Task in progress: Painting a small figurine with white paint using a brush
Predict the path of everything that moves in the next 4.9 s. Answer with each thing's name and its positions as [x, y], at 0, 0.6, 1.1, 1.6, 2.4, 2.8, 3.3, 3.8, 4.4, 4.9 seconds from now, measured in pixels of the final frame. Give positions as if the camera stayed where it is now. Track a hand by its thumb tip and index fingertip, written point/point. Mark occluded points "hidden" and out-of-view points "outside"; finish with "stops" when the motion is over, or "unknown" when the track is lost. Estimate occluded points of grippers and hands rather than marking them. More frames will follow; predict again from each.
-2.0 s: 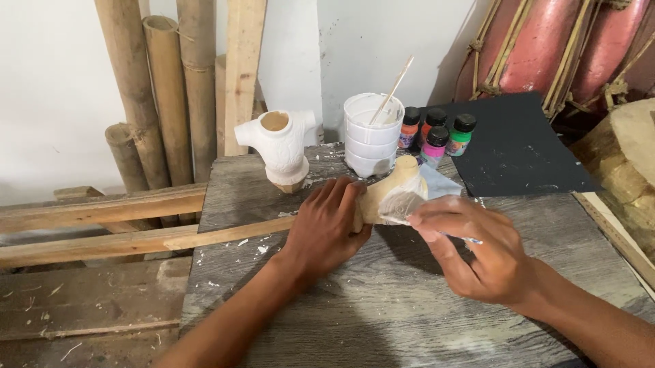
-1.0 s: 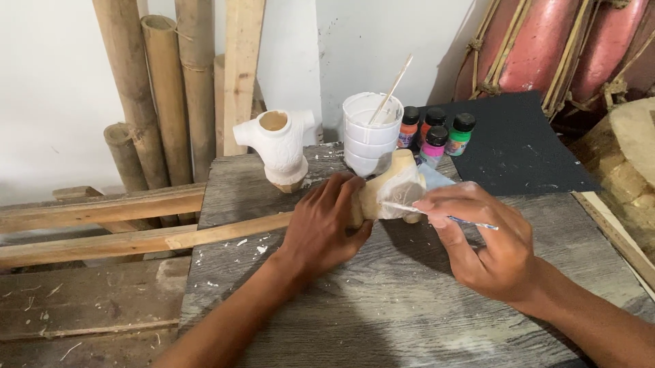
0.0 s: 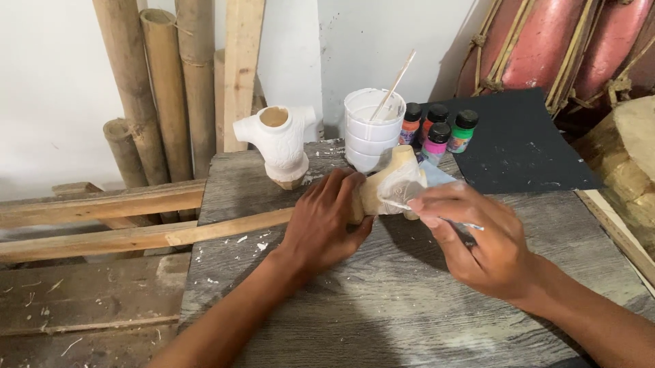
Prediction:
thin blue-handled paintbrush: [433, 214] [434, 212] [430, 214] [434, 214] [428, 221] [429, 219] [429, 221] [427, 223] [426, 232] [424, 228]
right hand: [434, 219]/[425, 207] [437, 221]/[425, 208] [434, 220]/[421, 210] [436, 220]/[424, 211] [431, 227]/[419, 219] [432, 223]/[421, 215] [429, 226]/[421, 218] [431, 231]/[418, 223] [423, 234]/[411, 231] [423, 235]/[410, 233]

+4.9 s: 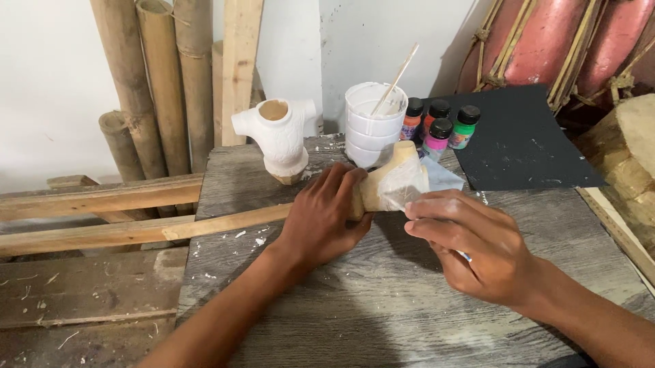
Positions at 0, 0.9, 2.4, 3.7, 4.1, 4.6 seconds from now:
thin blue-handled paintbrush: [427, 225] [429, 224] [435, 222] [429, 219] [444, 210] [450, 204]
right hand: [426, 232]/[413, 230] [426, 230]/[414, 228] [433, 227]/[419, 223] [432, 222]/[417, 219] [438, 215]/[427, 209] [445, 207]/[438, 201]

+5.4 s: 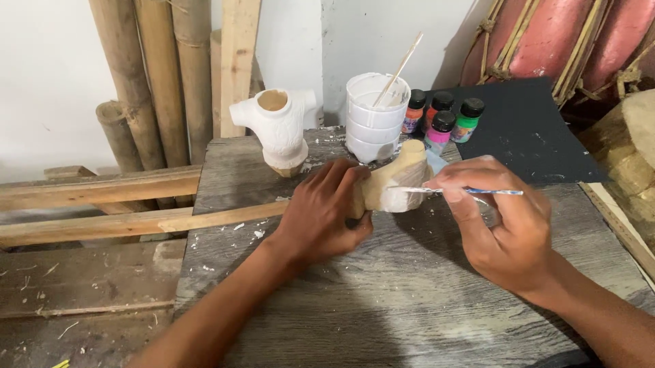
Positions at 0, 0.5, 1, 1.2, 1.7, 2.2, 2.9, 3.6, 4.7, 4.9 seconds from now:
thin blue-handled paintbrush: [455, 190] [455, 189] [455, 201] [462, 188] [452, 201] [449, 205] [444, 201] [472, 175] [457, 182] [461, 179]
right hand: [455, 190]/[449, 182] [453, 190]/[447, 182] [459, 199]/[454, 190] [457, 189]/[452, 185] [451, 207]/[441, 200] [446, 211]/[437, 203] [446, 203]/[433, 195] [473, 169]/[465, 168] [456, 182]/[449, 181] [461, 178]/[454, 176]

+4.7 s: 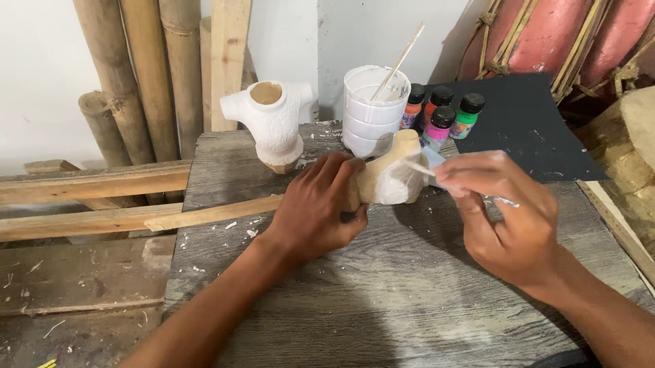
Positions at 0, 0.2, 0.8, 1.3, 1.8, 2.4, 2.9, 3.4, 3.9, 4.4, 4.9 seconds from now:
thin blue-handled paintbrush: [462, 183] [466, 180] [472, 180] [459, 67] [371, 85] [443, 36] [466, 58] [479, 58] [485, 108] [488, 140] [493, 140]
right hand: [460, 183]/[453, 181] [466, 179]/[458, 177] [472, 176]/[463, 175] [436, 68]/[432, 70] [389, 99]/[377, 107] [452, 16]/[455, 18] [465, 48]/[470, 46] [491, 47]/[494, 46] [502, 101]/[505, 95] [499, 132]/[505, 124] [503, 134]/[512, 124]

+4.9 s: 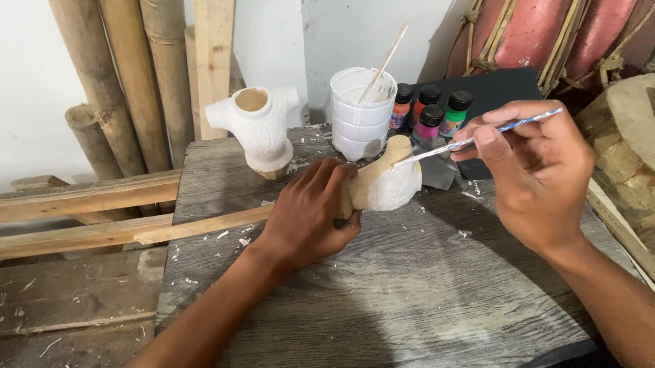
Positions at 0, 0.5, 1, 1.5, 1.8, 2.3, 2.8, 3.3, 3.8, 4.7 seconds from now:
thin blue-handled paintbrush: [476, 138] [481, 155] [488, 150] [470, 168] [480, 151] [463, 173] [470, 171] [457, 163] [456, 165] [427, 225]
right hand: [484, 132]/[494, 122] [477, 151]/[491, 145] [484, 145]/[496, 139] [469, 164]/[474, 161] [478, 147]/[489, 145] [460, 175]/[463, 170] [463, 173]/[466, 165] [458, 161]/[457, 155] [452, 165]/[453, 160] [425, 222]/[419, 230]

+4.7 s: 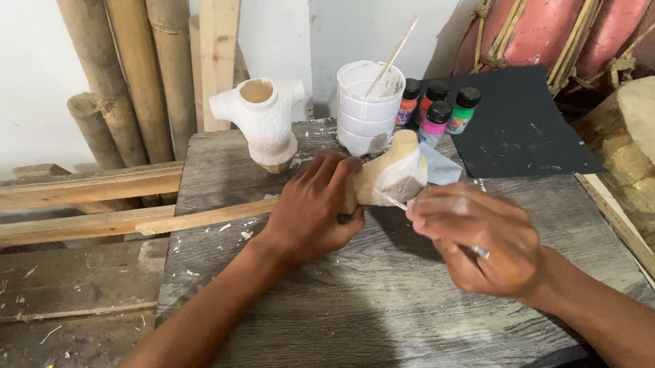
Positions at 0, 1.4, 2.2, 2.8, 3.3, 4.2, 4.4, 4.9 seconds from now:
thin blue-handled paintbrush: [434, 223] [454, 193] [450, 205] [486, 170] [462, 179] [427, 213] [450, 204] [480, 167]
right hand: [432, 220]/[426, 228] [455, 199]/[452, 194] [453, 211]/[449, 201] [485, 169]/[488, 166] [464, 180]/[461, 176] [431, 220]/[419, 209] [448, 205]/[447, 199] [480, 166]/[484, 159]

